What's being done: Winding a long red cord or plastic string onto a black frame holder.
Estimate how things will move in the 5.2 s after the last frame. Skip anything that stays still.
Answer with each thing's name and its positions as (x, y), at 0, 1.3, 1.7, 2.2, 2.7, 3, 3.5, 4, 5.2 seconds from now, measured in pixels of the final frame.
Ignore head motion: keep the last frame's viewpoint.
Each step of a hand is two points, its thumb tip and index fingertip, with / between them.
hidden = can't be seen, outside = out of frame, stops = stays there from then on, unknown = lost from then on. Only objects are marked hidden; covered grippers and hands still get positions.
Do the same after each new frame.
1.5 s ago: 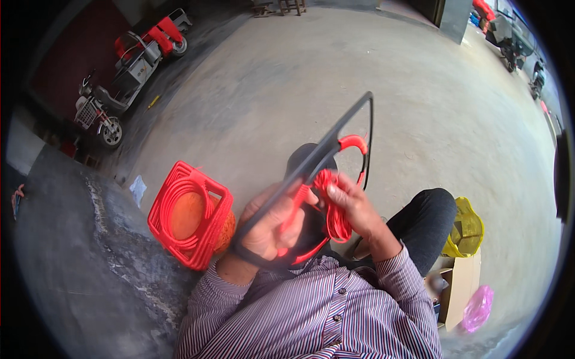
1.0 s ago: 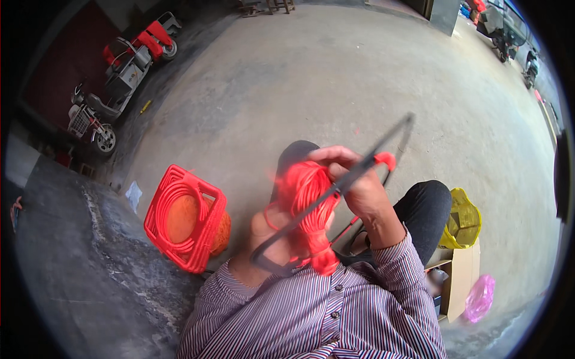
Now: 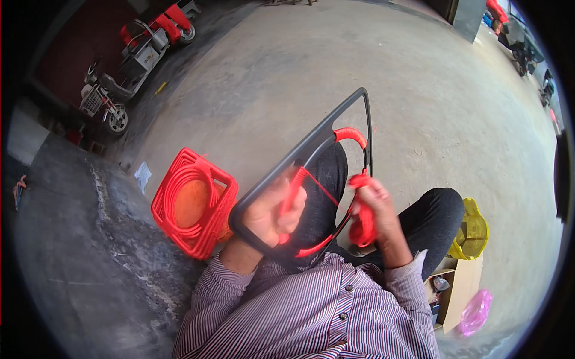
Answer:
black rectangular frame with red-wrapped ring: (314, 187) (331, 184) (328, 176) (342, 172) (342, 173) (363, 179) (394, 205) (338, 172) (424, 218)
bundle of red cord: (362, 214) (401, 191) (371, 198) (347, 192) (347, 207) (348, 164) (349, 214) (311, 171) (364, 233)
left hand: (280, 184)/(302, 173) (305, 208)/(314, 164) (305, 189)/(310, 156) (312, 187)/(319, 158) (307, 179)/(330, 180) (335, 192)/(351, 179) (351, 203)/(373, 213) (314, 186)/(320, 159) (372, 222)/(381, 190)
right hand: (362, 187)/(355, 185) (443, 184)/(430, 160) (365, 182)/(364, 171) (334, 172)/(332, 177) (332, 193)/(330, 195) (356, 153)/(341, 147) (352, 207)/(327, 183) (341, 223)/(346, 193) (370, 233)/(352, 221)

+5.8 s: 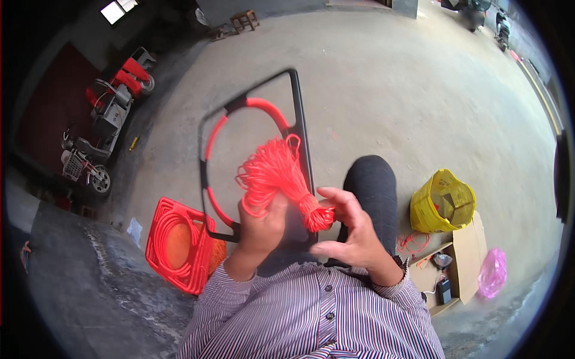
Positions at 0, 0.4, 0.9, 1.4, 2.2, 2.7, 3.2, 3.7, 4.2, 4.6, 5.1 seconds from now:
black rectangular frame with red-wrapped ring: (256, 162) (281, 197) (279, 203) (280, 202) (281, 201) (282, 203) (282, 204) stops
bundle of red cord: (280, 180) (321, 199) (374, 227) (420, 220) (360, 206) (308, 193) (334, 204) (401, 220) (373, 236) (372, 239) (361, 239)
left hand: (285, 191)/(282, 172) (312, 219)/(316, 206) (315, 224)/(321, 217) (321, 213)/(323, 227) (319, 219)/(320, 215) (317, 218)/(318, 224) (318, 223)/(318, 232) (319, 226)/(326, 221) (316, 225)/(323, 233) (314, 228)/(317, 233) (315, 230)/(319, 237)
right hand: (311, 248)/(322, 189) (354, 202)/(349, 194) (398, 196)/(379, 206) (441, 205)/(430, 207) (316, 203)/(304, 185) (339, 226)/(340, 213) (358, 211)/(356, 204) (412, 198)/(406, 196) (358, 234)/(365, 227) (366, 224)/(370, 218) (364, 218)/(362, 215)

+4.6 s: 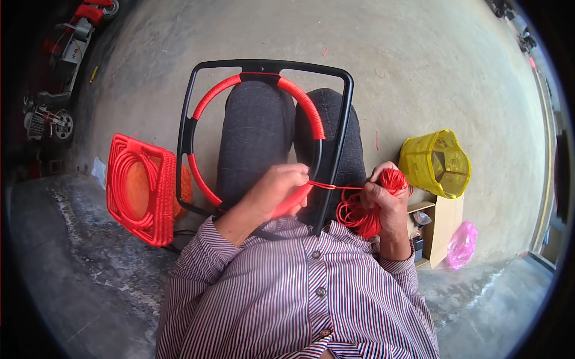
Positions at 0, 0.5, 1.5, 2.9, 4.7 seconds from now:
bundle of red cord: (373, 205) (366, 212) (389, 197) (303, 185) (390, 208)
left hand: (301, 177)/(303, 184) (302, 180)/(306, 189) (297, 185)/(309, 190) (291, 188)/(291, 161) (299, 181)/(300, 185)
right hand: (369, 184)/(375, 177) (374, 185)/(371, 179) (395, 169)/(390, 166) (303, 189)/(300, 167) (385, 197)/(389, 197)

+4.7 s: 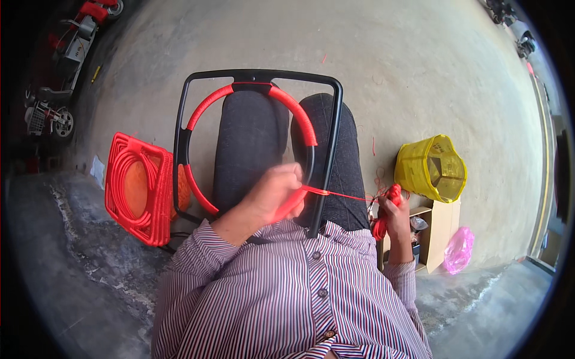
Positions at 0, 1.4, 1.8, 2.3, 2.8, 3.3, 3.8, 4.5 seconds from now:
bundle of red cord: (386, 211) (458, 214) (362, 201) (464, 199) (345, 210) (314, 173) (447, 193) (389, 207)
left hand: (297, 182)/(297, 185) (298, 171)/(310, 161) (306, 189)/(306, 182) (295, 171)/(303, 172) (282, 157)/(311, 163) (280, 176)/(286, 157) (293, 155)/(305, 140) (299, 178)/(303, 176)
right hand: (381, 199)/(385, 200) (480, 202)/(471, 181) (345, 193)/(352, 189) (474, 182)/(472, 186) (329, 207)/(327, 172) (308, 178)/(309, 155) (464, 180)/(457, 175) (389, 191)/(392, 197)

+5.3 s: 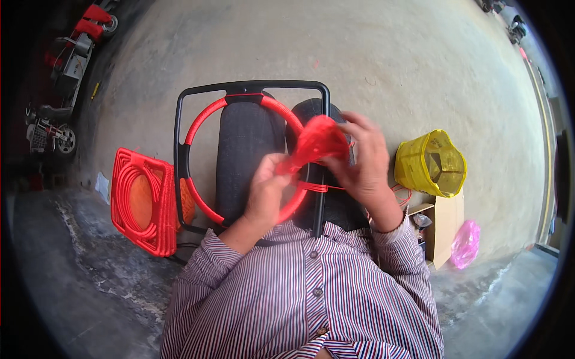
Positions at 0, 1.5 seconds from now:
bundle of red cord: (316, 144) (391, 213)
left hand: (288, 177)/(289, 154) (306, 190)/(301, 181)
right hand: (328, 156)/(342, 125) (382, 202)/(388, 191)

